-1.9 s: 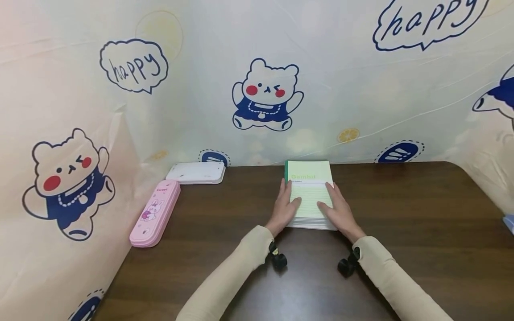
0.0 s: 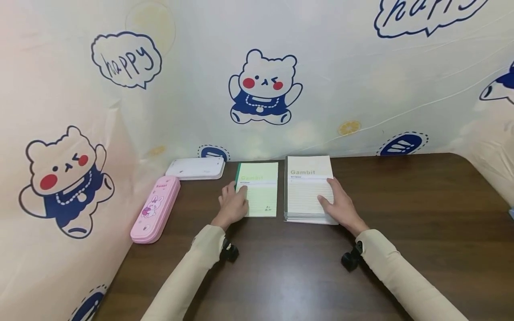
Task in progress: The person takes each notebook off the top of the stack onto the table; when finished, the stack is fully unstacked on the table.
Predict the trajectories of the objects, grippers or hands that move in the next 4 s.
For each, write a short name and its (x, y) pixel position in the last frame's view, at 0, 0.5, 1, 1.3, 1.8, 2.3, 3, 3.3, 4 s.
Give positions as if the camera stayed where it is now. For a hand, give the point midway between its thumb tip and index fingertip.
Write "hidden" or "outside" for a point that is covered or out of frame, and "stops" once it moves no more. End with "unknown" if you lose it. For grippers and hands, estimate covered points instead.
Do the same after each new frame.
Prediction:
beige notebook: (310, 185) (310, 185) (313, 184) (325, 181) (348, 171) (360, 166) (373, 181) (366, 187) (364, 188)
left hand: (241, 192) (283, 182) (280, 182) stops
right hand: (317, 187) (318, 187) (322, 186) (333, 183) (356, 175) (372, 170) (384, 183) (375, 190) (314, 190)

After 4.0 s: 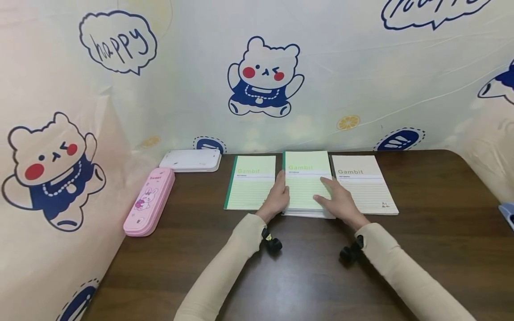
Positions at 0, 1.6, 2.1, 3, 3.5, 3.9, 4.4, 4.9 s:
green notebook: (309, 180) hidden hidden (422, 185) stops
beige notebook: hidden (308, 181) (308, 181) (308, 181) (309, 180) (309, 179) (266, 187) (239, 260)
left hand: (277, 176) (276, 177) (276, 178) (276, 178) (284, 176) (287, 170) (238, 183) (212, 252)

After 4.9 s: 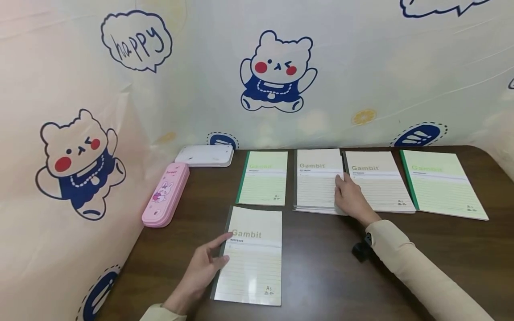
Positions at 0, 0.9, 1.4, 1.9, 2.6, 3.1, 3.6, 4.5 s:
beige notebook: (319, 178) (319, 178) (320, 177) (325, 176) (352, 242) (335, 264) stops
left hand: (224, 244) (286, 179) (292, 173) unknown
right hand: (331, 180) (328, 180) (327, 179) (333, 173) (361, 242) (339, 267) (339, 201) (326, 175)

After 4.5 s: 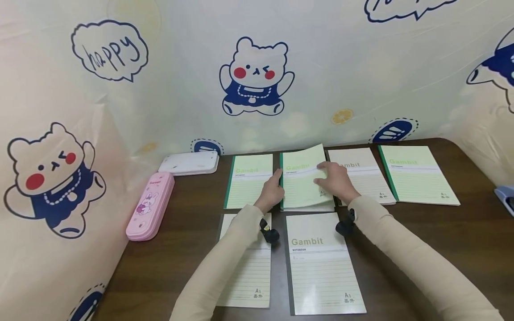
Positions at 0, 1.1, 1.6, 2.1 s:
green notebook: (306, 176) (412, 249) (402, 252) (391, 255)
right hand: (310, 174) (422, 248) unknown

